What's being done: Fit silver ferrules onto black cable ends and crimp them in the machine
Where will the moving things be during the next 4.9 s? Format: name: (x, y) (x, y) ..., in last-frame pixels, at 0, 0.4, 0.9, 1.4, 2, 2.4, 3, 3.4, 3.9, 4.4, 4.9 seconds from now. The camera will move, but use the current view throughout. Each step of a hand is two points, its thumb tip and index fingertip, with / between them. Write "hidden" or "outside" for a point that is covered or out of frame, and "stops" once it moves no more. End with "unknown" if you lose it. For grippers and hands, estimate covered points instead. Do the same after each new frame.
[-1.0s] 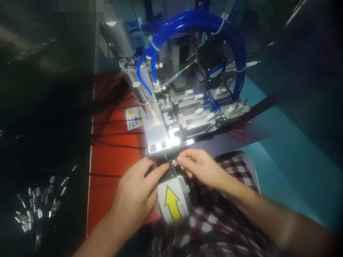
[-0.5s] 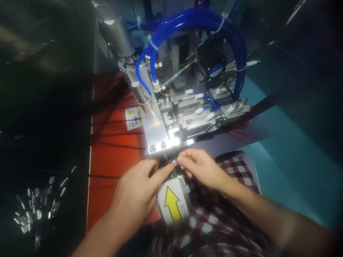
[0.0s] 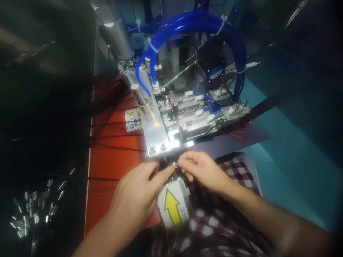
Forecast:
right hand: (177, 161)/(183, 171) (179, 166)/(181, 170) (180, 165)/(182, 170) (182, 165)/(182, 171) (183, 166)/(183, 169) (183, 165)/(181, 170) (181, 165)/(182, 170) (178, 164)/(181, 170) (178, 162)/(180, 168) (179, 170)/(180, 173) (183, 165)/(184, 169)

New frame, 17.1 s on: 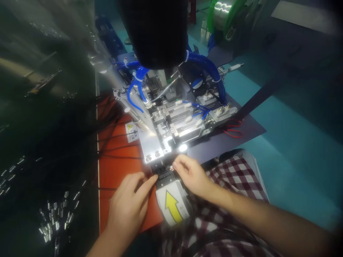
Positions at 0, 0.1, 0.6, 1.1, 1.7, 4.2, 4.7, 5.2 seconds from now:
thin black cable: (110, 189) (108, 190) (132, 190) (134, 188) (136, 187) hidden hidden (122, 163)
thin black cable: hidden hidden hidden hidden hidden (50, 152) (54, 184) outside
left hand: (144, 185)/(155, 178) (143, 186)/(156, 178) (122, 196)/(129, 192) (118, 202)/(132, 191) (118, 202)/(131, 188) (45, 145)/(38, 141) unknown

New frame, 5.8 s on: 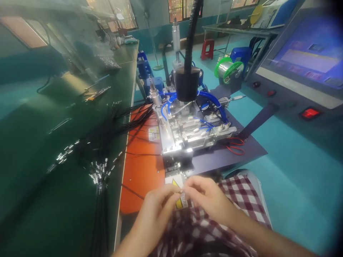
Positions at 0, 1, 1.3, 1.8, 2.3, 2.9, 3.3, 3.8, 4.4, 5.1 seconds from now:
thin black cable: (134, 193) (134, 183) (134, 183) (134, 181) (133, 183) (133, 184) (134, 182) (133, 182) (130, 182) (133, 182)
left hand: (180, 197)/(181, 207) (179, 183)/(179, 187) (179, 181)/(179, 186) (178, 179)/(176, 183) (178, 181)/(176, 185) (177, 181)/(176, 185) (177, 181)/(177, 175) (175, 176)/(175, 180) (173, 176)/(174, 180) (178, 187)/(178, 187)
right hand: (187, 186)/(187, 197) (185, 175)/(185, 178) (179, 176)/(180, 179) (177, 176)/(179, 181) (183, 180)/(179, 174) (184, 183)/(181, 177) (176, 176)/(177, 183) (178, 179)/(179, 185) (178, 176)/(177, 179) (180, 183)/(182, 189)

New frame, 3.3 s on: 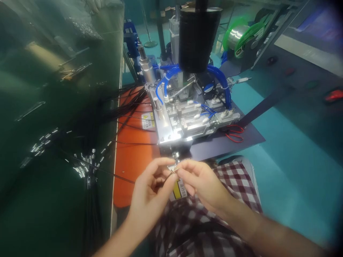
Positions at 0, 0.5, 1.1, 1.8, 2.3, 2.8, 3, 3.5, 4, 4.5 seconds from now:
left hand: (177, 175)/(176, 168) (175, 169)/(174, 173) (173, 169)/(173, 173) (178, 181)/(178, 181) (178, 180)/(177, 181) (177, 180)/(175, 183) (178, 183)/(175, 185) (178, 187)/(175, 186) (176, 185)/(173, 185) (170, 178)/(169, 180)
right hand: (175, 169)/(176, 177) (177, 172)/(179, 179) (178, 170)/(177, 172) (180, 177)/(183, 184) (181, 178)/(182, 183) (176, 175)/(180, 184) (177, 175)/(182, 184) (176, 178)/(180, 189) (180, 184)/(180, 188) (174, 178)/(176, 184)

